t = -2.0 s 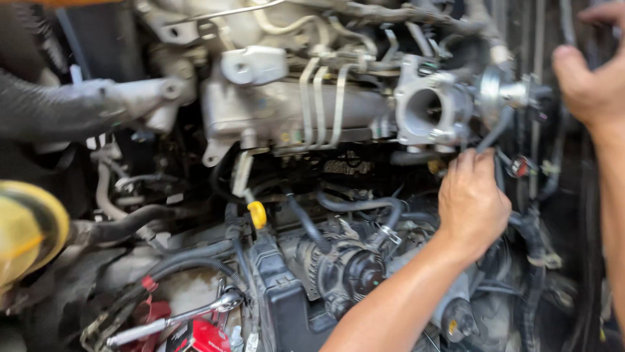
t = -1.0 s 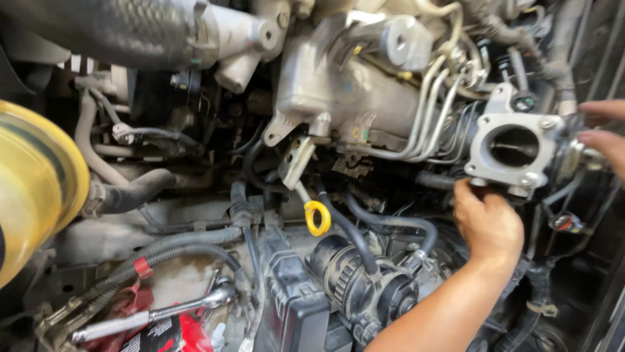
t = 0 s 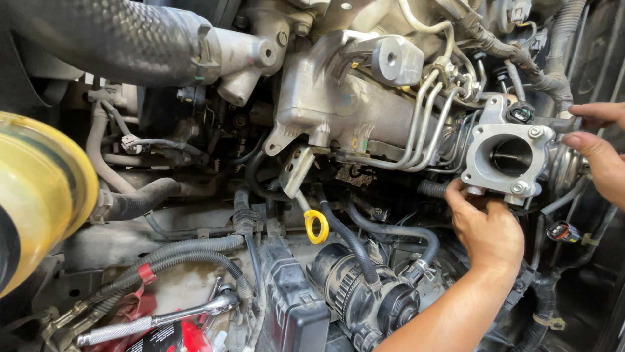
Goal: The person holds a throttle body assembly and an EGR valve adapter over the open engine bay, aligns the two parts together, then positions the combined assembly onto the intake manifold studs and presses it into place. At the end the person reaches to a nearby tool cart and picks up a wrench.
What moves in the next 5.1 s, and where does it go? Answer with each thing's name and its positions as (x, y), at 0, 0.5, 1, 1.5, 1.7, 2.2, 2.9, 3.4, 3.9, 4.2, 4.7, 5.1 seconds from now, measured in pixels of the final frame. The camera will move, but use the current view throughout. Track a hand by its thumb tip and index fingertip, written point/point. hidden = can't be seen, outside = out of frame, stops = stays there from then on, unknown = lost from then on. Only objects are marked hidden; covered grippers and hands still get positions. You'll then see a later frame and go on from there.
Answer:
left hand: (495, 198)/(469, 180) (519, 205)/(496, 179) (516, 188)/(498, 171) (516, 191)/(503, 170) (506, 193)/(498, 172) (487, 198)/(498, 180) outside outside outside outside outside outside

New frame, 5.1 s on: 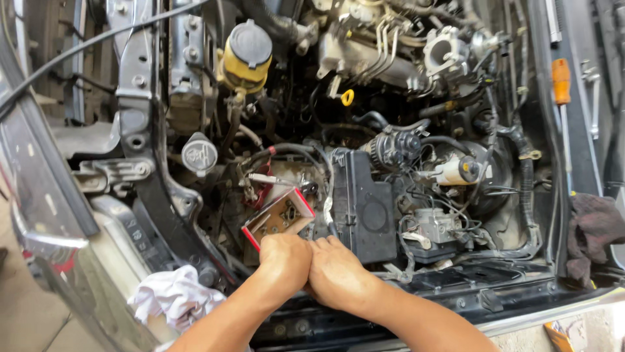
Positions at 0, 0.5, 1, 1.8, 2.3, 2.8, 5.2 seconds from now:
left hand: (297, 270)/(298, 262) (299, 283)/(302, 274) (298, 278)/(300, 272) (321, 232)/(317, 226) (322, 236)/(319, 231) (292, 247)/(294, 247) unknown
right hand: (305, 283)/(305, 265) (316, 282)/(313, 271) (315, 282)/(314, 273) (288, 262)/(279, 245) (288, 262)/(278, 239) (315, 266)/(313, 232) (210, 283)/(241, 283)

